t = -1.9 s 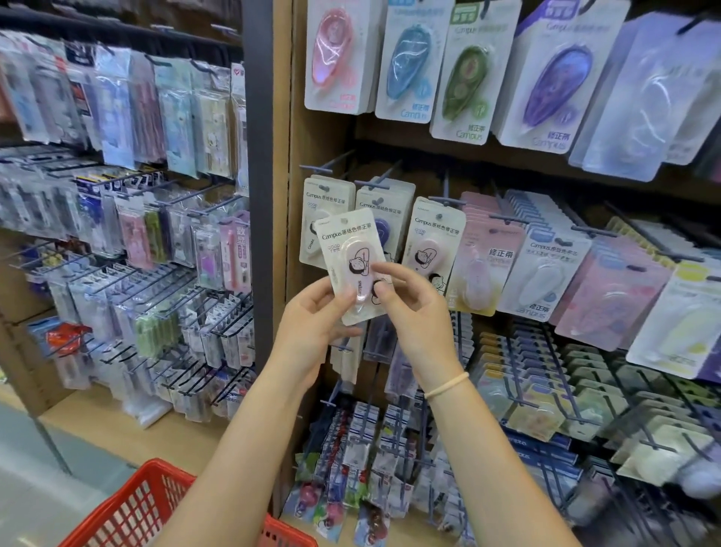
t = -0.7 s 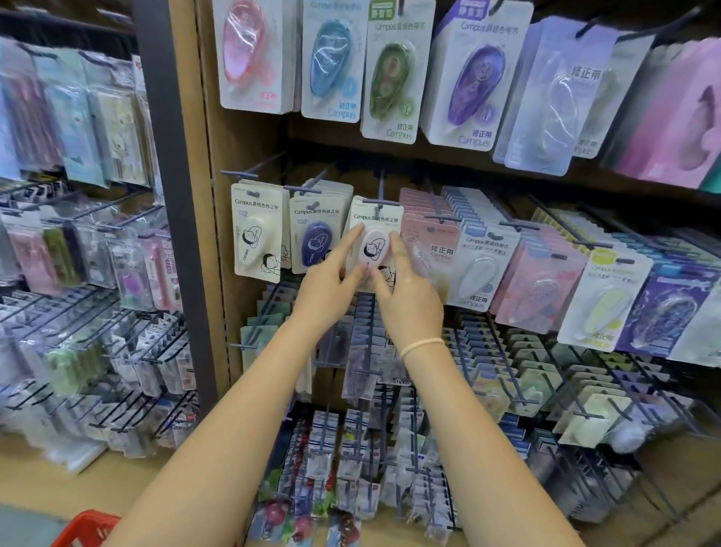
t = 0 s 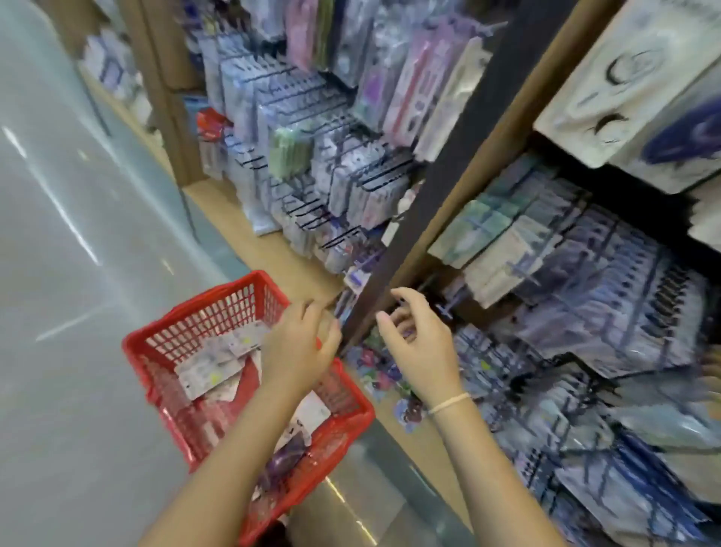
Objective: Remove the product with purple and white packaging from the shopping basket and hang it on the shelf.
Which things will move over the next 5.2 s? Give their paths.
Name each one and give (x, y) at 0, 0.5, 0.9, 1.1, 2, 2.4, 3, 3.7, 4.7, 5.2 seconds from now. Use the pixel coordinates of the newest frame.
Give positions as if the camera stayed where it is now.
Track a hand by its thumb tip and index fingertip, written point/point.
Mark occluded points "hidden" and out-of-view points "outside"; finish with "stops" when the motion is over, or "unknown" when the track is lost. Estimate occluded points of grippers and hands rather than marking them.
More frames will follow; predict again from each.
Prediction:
red shopping basket: (242, 400) (242, 400) (236, 389) (236, 390) (236, 408) (235, 416) (227, 441) (218, 448) (208, 431) (460, 497)
white and pink correction tape pack: hidden (263, 440) (270, 439) (261, 416) (254, 437) (255, 444) (270, 475) (273, 458) (263, 426) (269, 380)
white and pink correction tape pack: hidden hidden hidden hidden hidden hidden hidden (232, 463) (260, 453) (279, 447)
purple correction tape pack: (284, 460) (284, 460) (284, 460) (284, 460) (284, 460) (284, 460) hidden hidden (257, 459) (233, 419)
left hand: (338, 318)/(332, 304) (217, 448)/(172, 427) (227, 467)/(182, 445) (225, 471)/(165, 456) (231, 493)/(181, 493) (229, 499)/(185, 489) (229, 498)/(185, 489) (228, 499)/(189, 490) (229, 499)/(195, 486) (250, 413)/(235, 403)
right hand: (381, 313)/(391, 291) (257, 434)/(272, 406) (281, 437)/(282, 424) (262, 420)/(264, 409) (262, 466)/(260, 427) (260, 440)/(254, 434) (268, 482)/(262, 442) (272, 469)/(263, 447) (258, 445)/(257, 439) (260, 400)/(251, 382)

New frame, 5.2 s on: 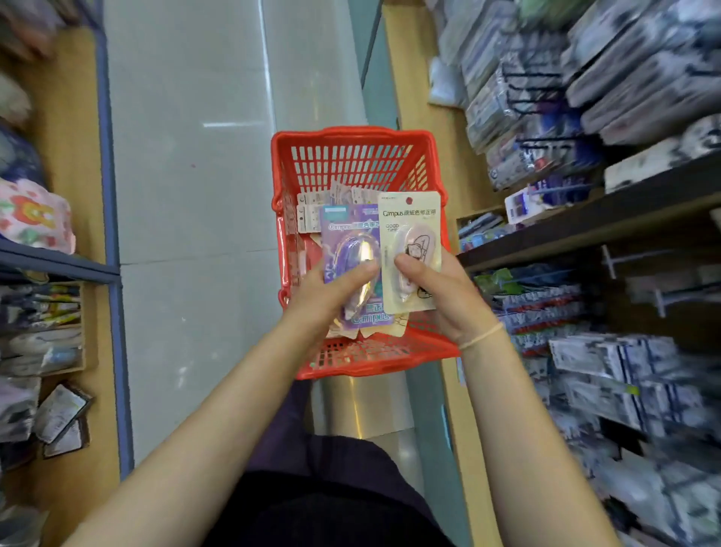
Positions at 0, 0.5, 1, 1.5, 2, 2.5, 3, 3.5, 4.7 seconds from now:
white and pink correction tape pack: (410, 250) outside hidden hidden hidden hidden hidden hidden hidden
white and pink correction tape pack: (383, 321) outside hidden hidden hidden hidden hidden hidden hidden
purple correction tape pack: (354, 265) outside hidden hidden hidden hidden hidden hidden hidden
left hand: (384, 270)/(364, 251) outside unknown
right hand: (393, 264)/(387, 240) outside unknown

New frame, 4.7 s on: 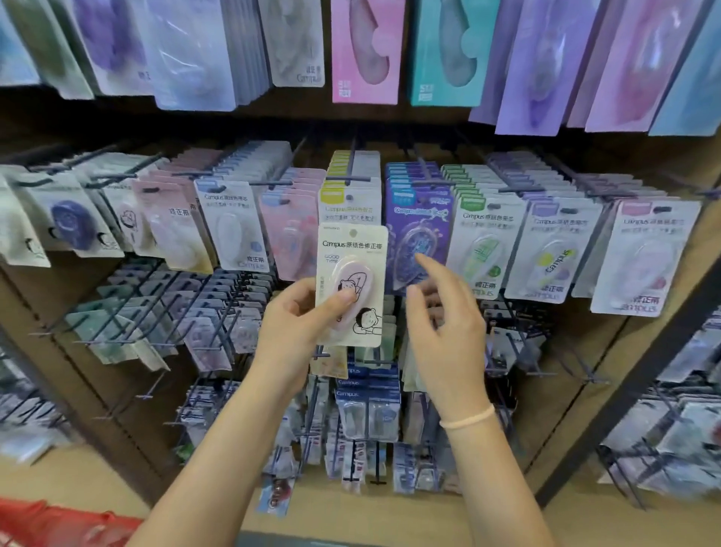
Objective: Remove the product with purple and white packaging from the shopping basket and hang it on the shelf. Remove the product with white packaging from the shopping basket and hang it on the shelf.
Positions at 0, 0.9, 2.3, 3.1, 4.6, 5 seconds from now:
red shopping basket: (56, 528) (56, 528) (56, 528) outside outside outside
white and pink correction tape pack: (350, 284) (74, 235) hidden hidden hidden hidden
left hand: (351, 294)/(346, 284) (82, 250)/(66, 217) outside outside outside outside
right hand: (415, 285)/(418, 250) (98, 245)/(100, 207) outside/(18, 534) outside outside outside

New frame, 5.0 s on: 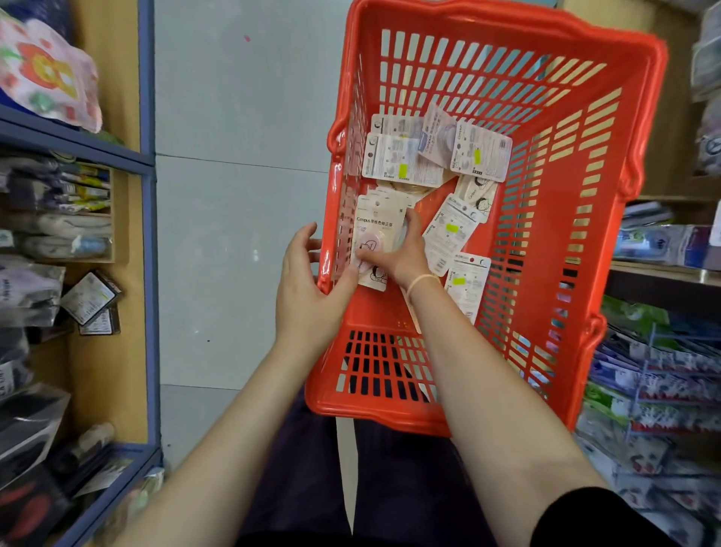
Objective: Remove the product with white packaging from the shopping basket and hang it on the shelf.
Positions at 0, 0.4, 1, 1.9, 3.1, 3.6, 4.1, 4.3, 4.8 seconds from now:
white and pink correction tape pack: (375, 242) (374, 239) (406, 251) hidden hidden hidden hidden hidden hidden
right hand: (350, 254)/(400, 211) (350, 244)/(383, 237) (385, 257)/(396, 234) unknown

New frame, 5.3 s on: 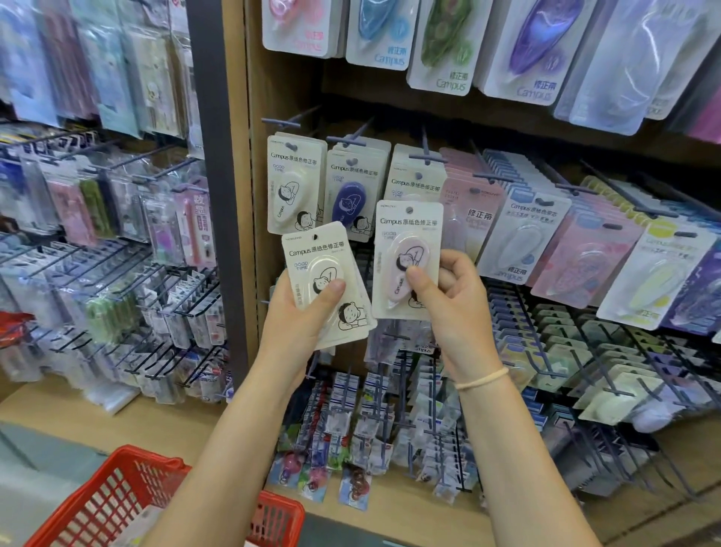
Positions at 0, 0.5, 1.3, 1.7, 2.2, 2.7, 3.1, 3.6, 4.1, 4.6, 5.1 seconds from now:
white and pink correction tape pack: (406, 259) (413, 224) (408, 213) (408, 213) (408, 213) (408, 213) (408, 213) (408, 213) (408, 213) hidden hidden
white correction tape pack: (328, 284) (320, 279) (346, 284) (380, 292) (333, 226) (290, 192) stops
white and pink correction tape pack: hidden hidden (308, 256) (334, 279) (264, 281) (227, 283) (239, 277) (265, 270) (297, 262) (411, 225) (411, 222)
left hand: (346, 281)/(329, 260) (332, 276)/(319, 252) (339, 280)/(328, 250) (362, 286)/(344, 260) (267, 282)/(257, 266) (231, 285)/(219, 271) (238, 282)/(227, 261) (289, 270)/(291, 258) (274, 255)/(300, 250) (400, 233)/(399, 220) (400, 230)/(386, 186)
right hand: (410, 268)/(422, 260) (415, 226)/(431, 225) (410, 263)/(413, 286) (386, 290)/(389, 283) (335, 223)/(342, 215) (291, 184)/(302, 179) (306, 222)/(321, 239) (289, 271)/(265, 256) (300, 264)/(305, 229) (418, 227)/(424, 196) (417, 224)/(428, 192)

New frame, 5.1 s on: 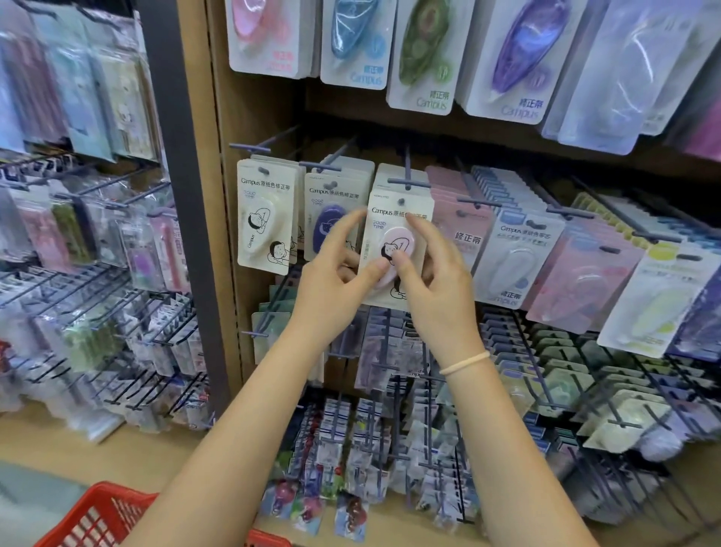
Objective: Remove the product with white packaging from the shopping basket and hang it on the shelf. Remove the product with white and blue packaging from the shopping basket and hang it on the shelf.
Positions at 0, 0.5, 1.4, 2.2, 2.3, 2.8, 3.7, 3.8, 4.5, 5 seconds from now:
red shopping basket: (107, 523) (107, 523) (107, 523) outside outside outside outside outside outside outside
white and pink correction tape pack: (394, 248) (395, 230) hidden hidden hidden hidden hidden hidden hidden (371, 246)
white and blue pack with yellow sticker: hidden hidden outside outside outside outside outside outside outside (174, 489)
white correction tape pack: hidden hidden outside outside outside outside outside outside outside (57, 474)
white pack with yellow sticker: hidden hidden outside outside outside outside outside outside (63, 540) (199, 404)
left hand: (382, 257)/(366, 210) (383, 242)/(372, 196) outside outside outside outside outside outside outside (169, 434)/(156, 413)
right hand: (400, 251)/(412, 216) (388, 246)/(411, 203) outside outside outside outside outside outside outside/(59, 535) (204, 396)/(209, 392)

